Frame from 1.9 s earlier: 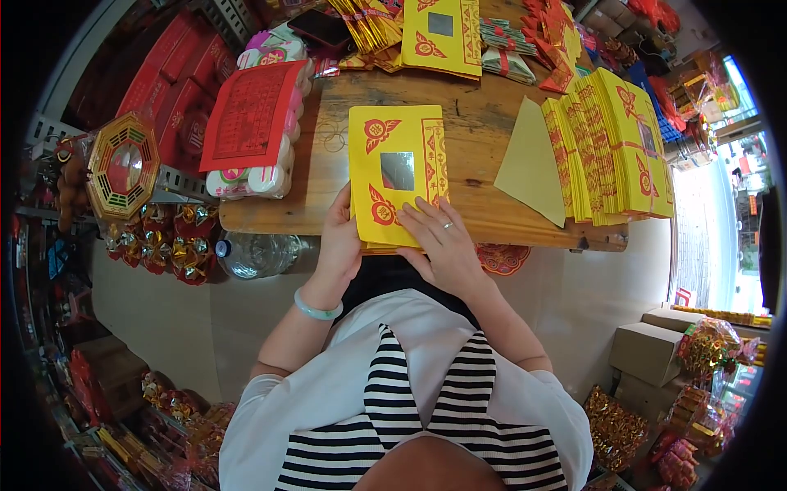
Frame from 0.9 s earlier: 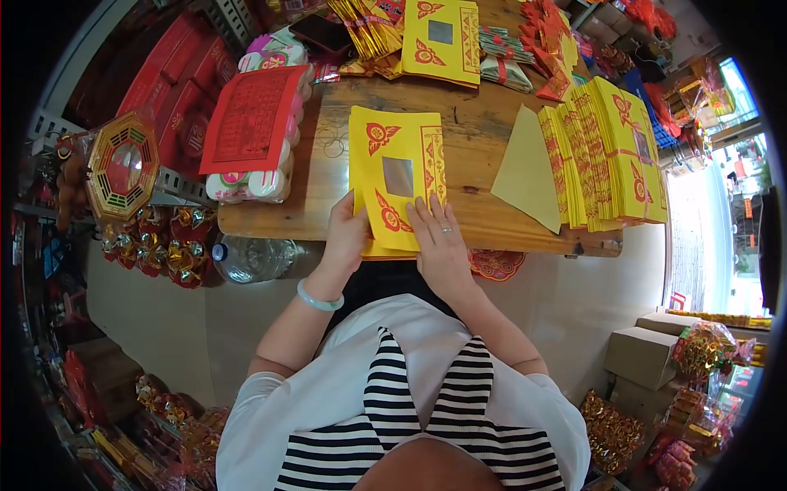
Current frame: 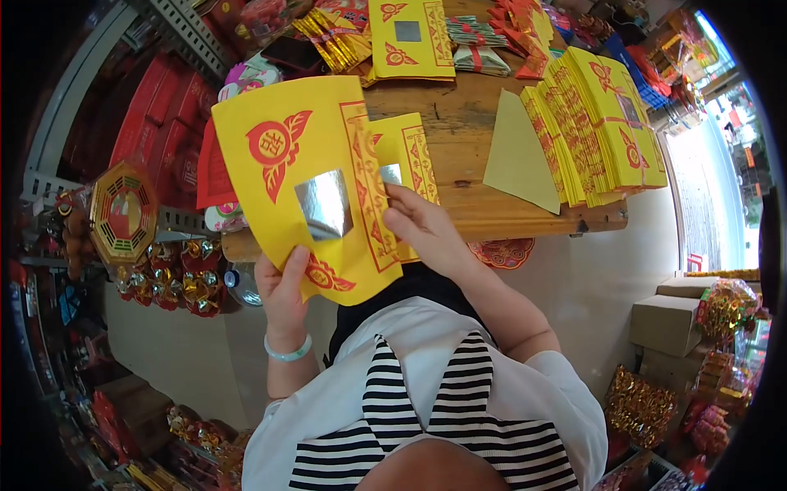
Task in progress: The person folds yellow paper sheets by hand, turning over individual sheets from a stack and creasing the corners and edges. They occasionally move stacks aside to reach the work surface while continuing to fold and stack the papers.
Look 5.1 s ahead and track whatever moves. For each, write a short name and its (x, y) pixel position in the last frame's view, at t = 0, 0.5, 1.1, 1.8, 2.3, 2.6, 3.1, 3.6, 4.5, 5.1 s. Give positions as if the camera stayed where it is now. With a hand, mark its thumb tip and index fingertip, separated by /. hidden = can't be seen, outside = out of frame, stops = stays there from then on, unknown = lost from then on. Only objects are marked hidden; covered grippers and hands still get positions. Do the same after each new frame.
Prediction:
yellow joss paper sheets with silver square: (314, 190) (391, 177) (387, 186) (383, 192) (381, 172) (406, 161) (348, 174) (351, 147) (410, 36) (410, 36)
left hand: (296, 252)/(297, 235) (299, 228)/(300, 209) (303, 228)/(304, 211) (342, 218)/(337, 197) (359, 201)/(347, 175) (363, 204)/(356, 184) (339, 194)/(345, 176) (325, 198)/(332, 179) (324, 217)/(332, 204) (327, 222)/(334, 212)
right hand: (381, 226)/(375, 204) (423, 192)/(426, 194) (428, 186)/(437, 185) (419, 193)/(421, 177) (430, 203)/(427, 185) (436, 206)/(434, 189) (423, 237)/(412, 212) (433, 177)/(434, 169) (434, 132)/(443, 110) (434, 248)/(424, 231)

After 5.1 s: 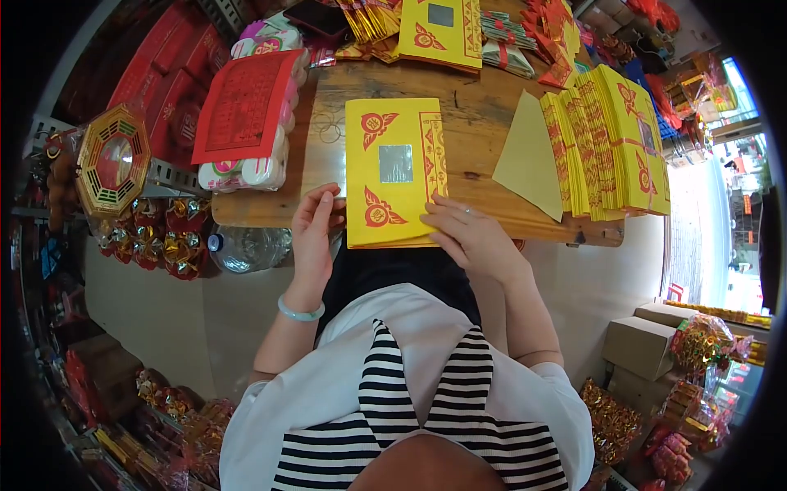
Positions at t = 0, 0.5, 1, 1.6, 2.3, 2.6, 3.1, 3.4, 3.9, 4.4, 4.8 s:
left hand: (328, 196)/(336, 187) (336, 203)/(347, 190) (345, 198)/(367, 186) (351, 200)/(368, 182) (353, 200)/(368, 180) (351, 197)/(368, 182) (364, 213)/(362, 188) (356, 222)/(352, 202) (368, 203)/(368, 189) (359, 201)/(357, 194) (367, 199)/(367, 187)
right hand: (437, 237)/(428, 218) (445, 221)/(439, 208) (412, 240)/(410, 221) (411, 239)/(401, 227) (414, 237)/(402, 225) (415, 231)/(407, 221) (408, 235)/(403, 221) (391, 244)/(392, 217) (412, 227)/(412, 200) (412, 232)/(410, 208) (420, 229)/(417, 200)

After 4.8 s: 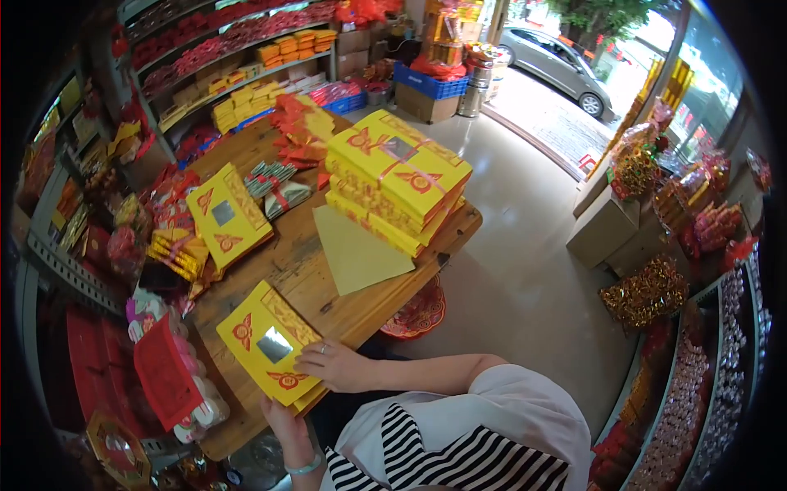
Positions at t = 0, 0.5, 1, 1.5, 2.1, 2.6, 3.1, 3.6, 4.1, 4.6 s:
yellow joss paper sheets with silver square: (273, 344) (280, 342) (272, 350) (266, 360) (265, 362) (263, 364) (264, 363) (264, 363) (262, 359) (267, 344)
left hand: (276, 387)/(271, 379) (271, 380)/(275, 374) (277, 382)/(280, 377) (264, 380)/(270, 372) (265, 381)/(272, 372) (256, 385)/(270, 377) (254, 389)/(272, 379) (251, 388)/(269, 379) (253, 393)/(263, 383) (253, 380)/(266, 368)
right hand: (320, 378)/(297, 365) (320, 350)/(322, 345) (317, 355)/(320, 351) (314, 365)/(302, 358) (313, 384)/(296, 385) (307, 397)/(293, 392) (306, 392)/(299, 388) (306, 391)/(304, 386) (299, 390)/(297, 386) (309, 369)/(311, 365)

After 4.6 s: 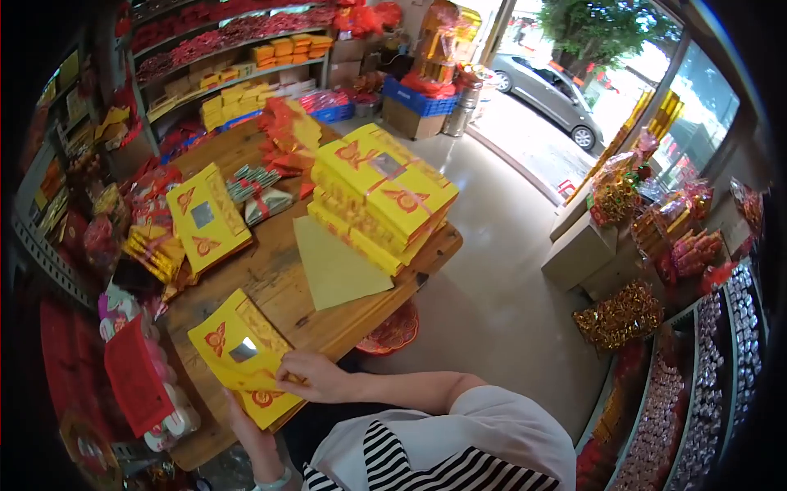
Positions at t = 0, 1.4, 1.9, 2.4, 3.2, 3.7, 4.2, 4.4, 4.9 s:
yellow joss paper sheets with silver square: (242, 354) (257, 353) (259, 355) (262, 350) (235, 401) (247, 372) (259, 363) (260, 364) (248, 364)
left hand: (226, 389)/(239, 378) (237, 388)/(242, 386) (227, 398)/(231, 394) (219, 406)/(220, 397) (223, 433)/(221, 415) (238, 415)/(236, 402) (240, 397)/(234, 386) stops
right hand: (284, 383)/(287, 379) (293, 368)/(285, 362) (293, 344)/(288, 332) (313, 325)/(310, 313) (251, 400)/(248, 403) (263, 354)/(263, 352) (274, 342)/(275, 333) (273, 344)/(271, 334) (264, 350)/(259, 341)

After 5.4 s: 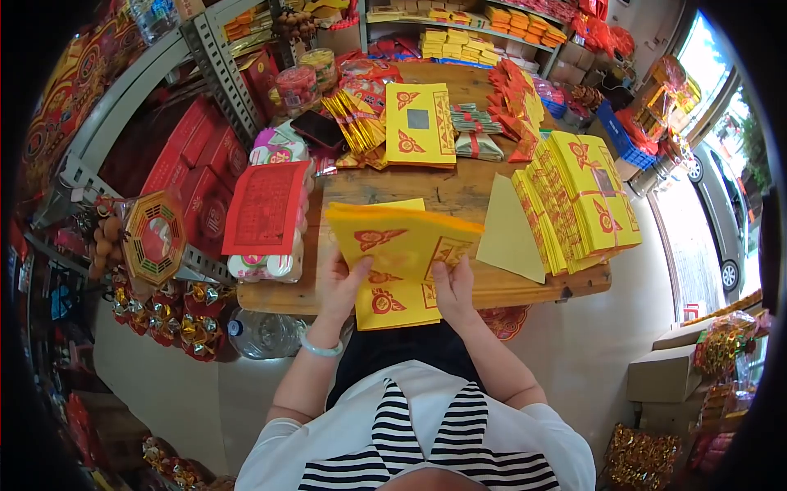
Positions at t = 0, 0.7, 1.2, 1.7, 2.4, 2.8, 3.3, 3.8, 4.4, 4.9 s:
yellow joss paper sheets with silver square: (401, 243) (407, 172) (423, 120) stops
left hand: (369, 260)/(362, 241) (364, 276)/(361, 262) (371, 272)/(372, 260) (329, 291)/(330, 282) (364, 256)/(365, 250) (351, 270)/(352, 264) (323, 269)/(326, 264) (366, 256)/(367, 251) (381, 350)/(377, 348) (415, 400)/(411, 392)
right hand: (434, 264)/(433, 252) (450, 216)/(445, 216) (452, 139)/(456, 143) (447, 284)/(446, 276) (715, 322)/(726, 320) (718, 340)/(714, 334) (716, 358)/(715, 369) (691, 405)/(701, 392) (439, 387)/(444, 384) (437, 414)/(443, 411)

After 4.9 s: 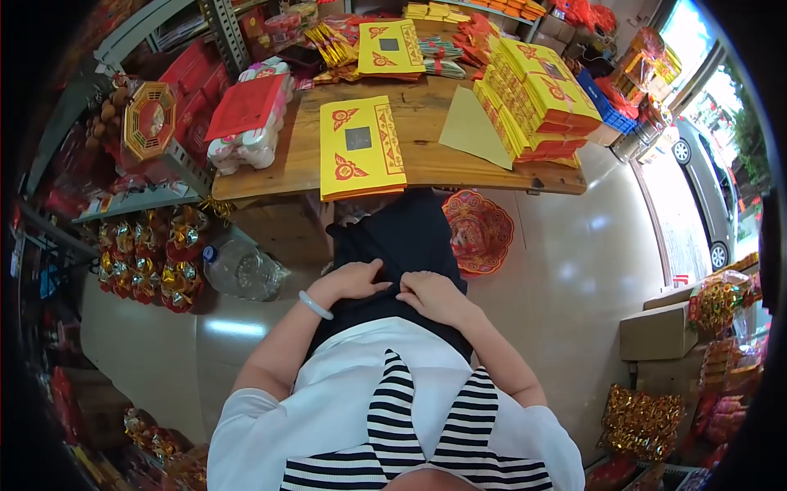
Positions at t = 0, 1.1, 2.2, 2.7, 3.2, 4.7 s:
stack of yellow joss paper: (360, 142) (369, 122) (383, 124) (365, 115) stops
left hand: (380, 285)/(376, 278) (344, 161)/(333, 139) (327, 103)/(320, 92) (333, 111)/(344, 116) (334, 121)/(353, 127) (337, 121)/(340, 122)
right hand: (403, 290)/(410, 288) (412, 153)/(413, 141) (421, 146)/(420, 146) (406, 139)/(405, 137) (368, 151)/(361, 131) (401, 130)/(398, 131)

